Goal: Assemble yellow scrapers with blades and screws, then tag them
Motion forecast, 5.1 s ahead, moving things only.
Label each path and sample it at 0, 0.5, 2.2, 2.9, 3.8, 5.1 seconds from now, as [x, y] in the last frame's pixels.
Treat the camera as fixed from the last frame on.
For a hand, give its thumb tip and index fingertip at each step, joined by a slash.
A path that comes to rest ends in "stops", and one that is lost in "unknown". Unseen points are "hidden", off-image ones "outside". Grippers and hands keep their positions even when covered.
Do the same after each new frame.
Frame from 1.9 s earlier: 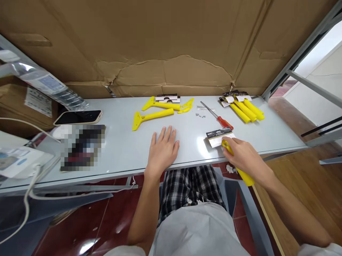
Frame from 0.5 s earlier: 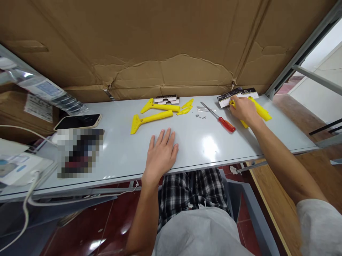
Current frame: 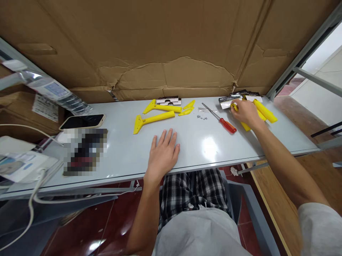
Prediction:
yellow scraper handle: [153, 119] [153, 119] [153, 119] [157, 117] [190, 138] [194, 142]
left hand: [177, 144]/[176, 133] [177, 144]/[177, 133] [178, 144]/[177, 134] [165, 120]/[165, 116] [188, 146]/[198, 148] [178, 126]/[184, 122]
right hand: [233, 107]/[233, 103] [233, 108]/[232, 103] [233, 102]/[234, 97] [208, 106]/[207, 105] [217, 114]/[213, 112] [213, 111]/[212, 112]

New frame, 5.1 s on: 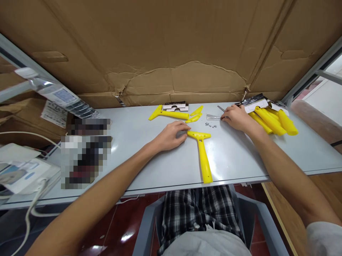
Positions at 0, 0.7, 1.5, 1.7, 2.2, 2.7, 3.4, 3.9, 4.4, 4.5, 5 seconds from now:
metal scraper blade: [214, 119] [210, 116] [197, 130] [197, 131] [196, 129] [196, 124] [197, 126] [197, 126] [198, 130] stops
left hand: [186, 134]/[192, 131] [184, 128]/[188, 127] [187, 127]/[190, 124] [188, 127]/[190, 125] [189, 127]/[188, 125] [190, 126]/[187, 123] [196, 128]/[194, 119] [190, 125]/[188, 121] [189, 130]/[191, 126] [189, 132]/[191, 127] [187, 133]/[190, 130]
right hand: [223, 118]/[221, 119] [221, 114]/[218, 117] [206, 126]/[203, 129] [205, 127]/[202, 129] [206, 127]/[204, 128] [205, 124]/[206, 116] [198, 126]/[197, 125] [204, 133]/[203, 126] [207, 133]/[205, 129] [207, 134]/[205, 130] [206, 136]/[205, 132]

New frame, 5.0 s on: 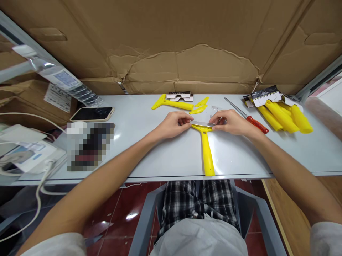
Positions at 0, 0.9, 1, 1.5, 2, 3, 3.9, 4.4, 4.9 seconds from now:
left hand: [191, 125]/[194, 122] [193, 126]/[196, 122] [193, 126]/[196, 124] [193, 125]/[196, 126] [193, 126]/[197, 125] [192, 125]/[195, 126] [191, 124]/[193, 124] [189, 122]/[192, 120] [184, 121]/[185, 116]
right hand: [211, 129]/[209, 125] [212, 128]/[208, 127] [213, 128]/[208, 127] [211, 127]/[209, 127] [211, 130]/[208, 129] [212, 129]/[208, 127] [212, 126]/[209, 125] [213, 122]/[211, 121] [221, 113]/[217, 111]

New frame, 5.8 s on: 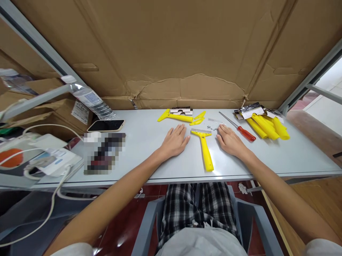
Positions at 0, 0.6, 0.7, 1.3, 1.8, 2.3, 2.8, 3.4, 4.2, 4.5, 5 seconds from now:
yellow blade clamp plate: [197, 122] [197, 122] [197, 122] [197, 122] [193, 123] [194, 110] [199, 119] [199, 126] [200, 130] stops
left hand: [189, 137]/[187, 128] [185, 132]/[187, 130] [184, 130]/[187, 129] [189, 124]/[192, 125] [184, 126]/[184, 128] [186, 117]/[185, 121] [195, 122]/[193, 113] [196, 126]/[195, 121] [193, 130]/[193, 127] stops
right hand: [217, 136]/[217, 128] [218, 137]/[218, 129] [218, 137]/[218, 129] [217, 137]/[217, 129] [217, 137]/[217, 129] [208, 121]/[206, 122] [199, 125]/[203, 129] [204, 129]/[200, 127] [208, 132]/[205, 128] stops

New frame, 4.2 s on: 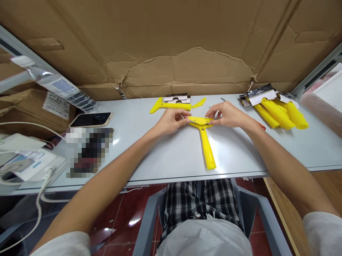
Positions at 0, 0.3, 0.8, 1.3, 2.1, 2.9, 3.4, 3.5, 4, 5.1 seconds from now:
right hand: [209, 123]/[205, 118] [210, 124]/[206, 120] [210, 125]/[206, 120] [210, 126]/[206, 121] [209, 126]/[204, 123] [208, 126]/[204, 124] [209, 126]/[204, 124] [209, 126]/[204, 123] [208, 125]/[204, 126] [210, 121]/[205, 122]

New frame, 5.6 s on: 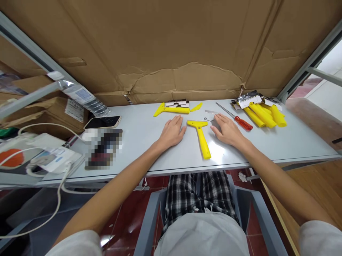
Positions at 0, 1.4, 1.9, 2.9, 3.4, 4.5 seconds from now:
left hand: [184, 126]/[183, 118] [184, 127]/[182, 119] [184, 127]/[183, 119] [184, 128]/[183, 119] [181, 123]/[184, 120] [189, 126]/[191, 122]
right hand: [211, 127]/[214, 116] [211, 133]/[216, 120] [211, 133]/[216, 120] [211, 133]/[216, 120] [217, 123]/[217, 122] [215, 121]/[216, 122]

